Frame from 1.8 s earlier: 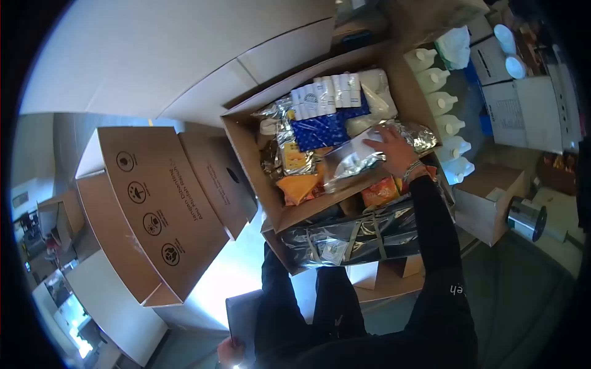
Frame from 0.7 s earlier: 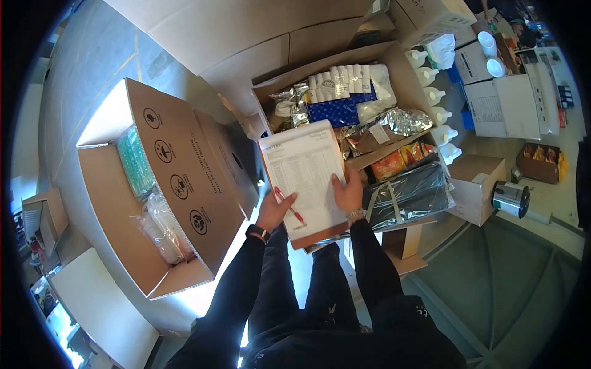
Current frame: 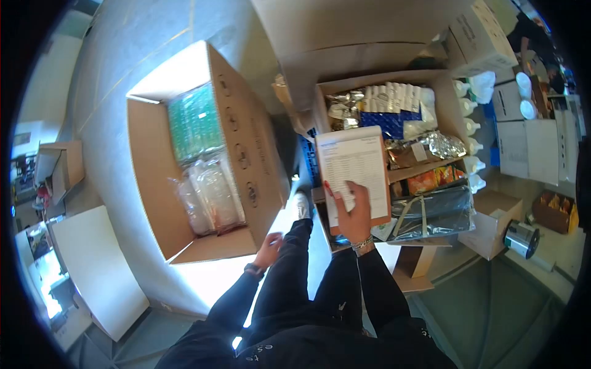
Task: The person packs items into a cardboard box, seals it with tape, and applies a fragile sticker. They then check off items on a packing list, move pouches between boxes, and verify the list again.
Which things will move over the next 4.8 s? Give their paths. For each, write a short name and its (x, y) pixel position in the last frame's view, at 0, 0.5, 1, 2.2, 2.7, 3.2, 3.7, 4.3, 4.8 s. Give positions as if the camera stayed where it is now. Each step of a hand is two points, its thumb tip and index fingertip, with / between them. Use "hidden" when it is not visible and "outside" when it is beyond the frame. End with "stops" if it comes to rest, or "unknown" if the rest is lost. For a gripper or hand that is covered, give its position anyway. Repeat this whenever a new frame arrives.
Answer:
open cardboard box with green and clear packs: (203, 157) (208, 158) (171, 204) (183, 204) stops
cardboard carton with flaps and handling symbols: hidden hidden (186, 200) (186, 200) (241, 206) (244, 207) (245, 211) stops
left hand: (281, 239)/(280, 233) (169, 228)/(167, 220) (152, 266)/(153, 260) (227, 230)/(207, 209) (232, 217)/(217, 205) (234, 215)/(217, 203) (256, 212)/(253, 206) (256, 212)/(256, 208) (255, 215)/(246, 208)
right hand: (337, 196)/(349, 182) (247, 221)/(256, 191) (192, 264)/(197, 241) (271, 216)/(278, 191) (272, 212)/(272, 193) stops

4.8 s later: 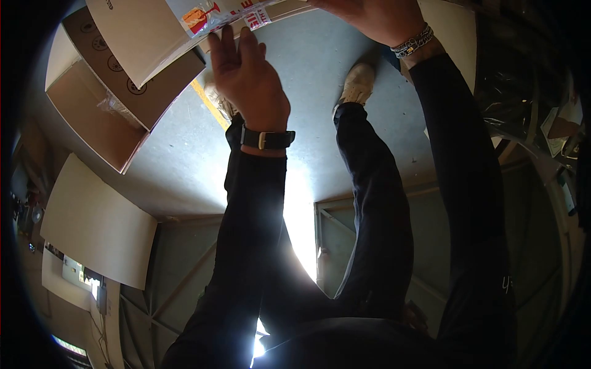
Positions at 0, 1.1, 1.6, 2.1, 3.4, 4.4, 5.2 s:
cardboard carton with flaps and handling symbols: (185, 18) (182, 21) (178, 1) outside hidden hidden hidden
strip of red and white fragile tape: (217, 16) (248, 26) (214, 37) outside hidden hidden hidden
left hand: (248, 33)/(216, 27) (257, 49)/(250, 51) (192, 90)/(214, 76) (183, 88)/(206, 82) (240, 32)/(140, 24) (218, 60)/(143, 27) (145, 104)/(136, 79)
right hand: outside outside outside (259, 76)/(228, 57) unknown

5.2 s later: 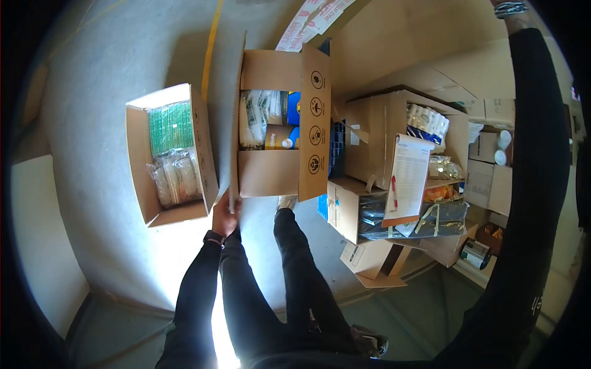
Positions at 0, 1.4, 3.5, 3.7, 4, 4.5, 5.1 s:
cardboard carton with flaps and handling symbols: (277, 123) (302, 135) stops
orange toy in blue and yellow card packaging: hidden (287, 171) hidden hidden hidden hidden (305, 176)
left hand: (242, 204)/(234, 188) (307, 195)/(290, 191) unknown

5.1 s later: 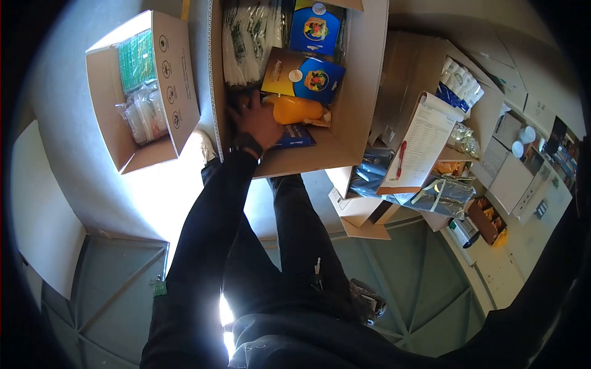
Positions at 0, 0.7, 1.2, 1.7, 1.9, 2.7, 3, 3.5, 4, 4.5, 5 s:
cardboard carton with flaps and handling symbols: (291, 78) (291, 78) (291, 78) (290, 55) (294, 50) (303, 45) (293, 45) (292, 39) (288, 37) (294, 26) (275, 36)
orange toy in blue and yellow card packaging: (293, 118) (294, 116) (309, 116) hidden hidden hidden hidden hidden hidden hidden hidden
left hand: (274, 125)/(269, 107) (266, 109)/(268, 98) (298, 108)/(289, 77) (294, 104)/(285, 90) (326, 100)/(325, 82) (344, 14)/outside (316, 25)/(308, 7) (311, 23)/(304, 4) (311, 19)/(303, 5) (308, 105)/(311, 46) (254, 45)/outside

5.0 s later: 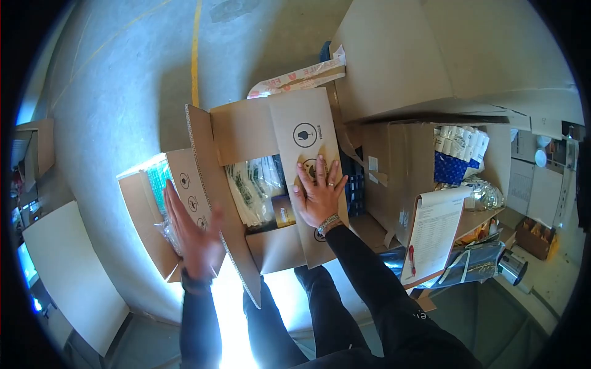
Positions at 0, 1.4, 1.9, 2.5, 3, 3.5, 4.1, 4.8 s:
cardboard carton with flaps and handling symbols: (270, 183) (283, 174) (283, 175) (283, 177) (285, 180) (290, 182) (289, 183) (292, 186)
strip of red and white fragile tape: (300, 77) (293, 76) (294, 76) (277, 35) outside outside outside outside
left hand: (246, 217)/(203, 181) (273, 149)/(240, 106) (275, 147)/(240, 105) (274, 148)/(240, 107) (276, 147)/(240, 104) (275, 149)/(239, 104) (275, 149)/(238, 104) (245, 117)/(213, 98)
right hand: (296, 188)/(298, 165) (338, 58)/(329, 58) (306, 44)/(301, 65) outside outside unknown

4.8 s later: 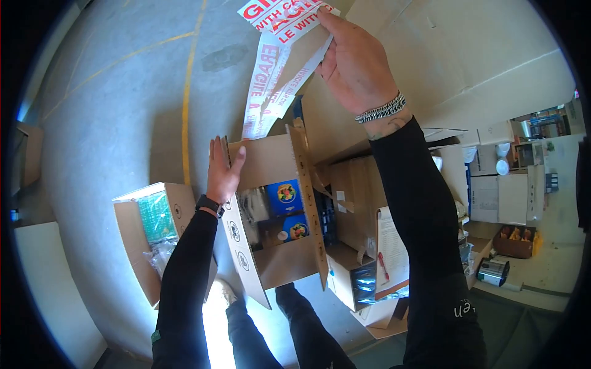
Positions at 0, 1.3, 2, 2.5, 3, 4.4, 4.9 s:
cardboard carton with flaps and handling symbols: (275, 212) (263, 242) (263, 242) (275, 227) (281, 219) stops
strip of red and white fragile tape: (280, 66) (227, 96) (268, 82) (239, 134) (196, 247) outside (377, 340)
left hand: (244, 152)/(218, 136) (181, 82)/(192, 79) (216, 162)/(162, 110) unknown
right hand: (334, 13)/(305, 12) (238, 99)/(240, 83) (278, 87)/(282, 83) unknown

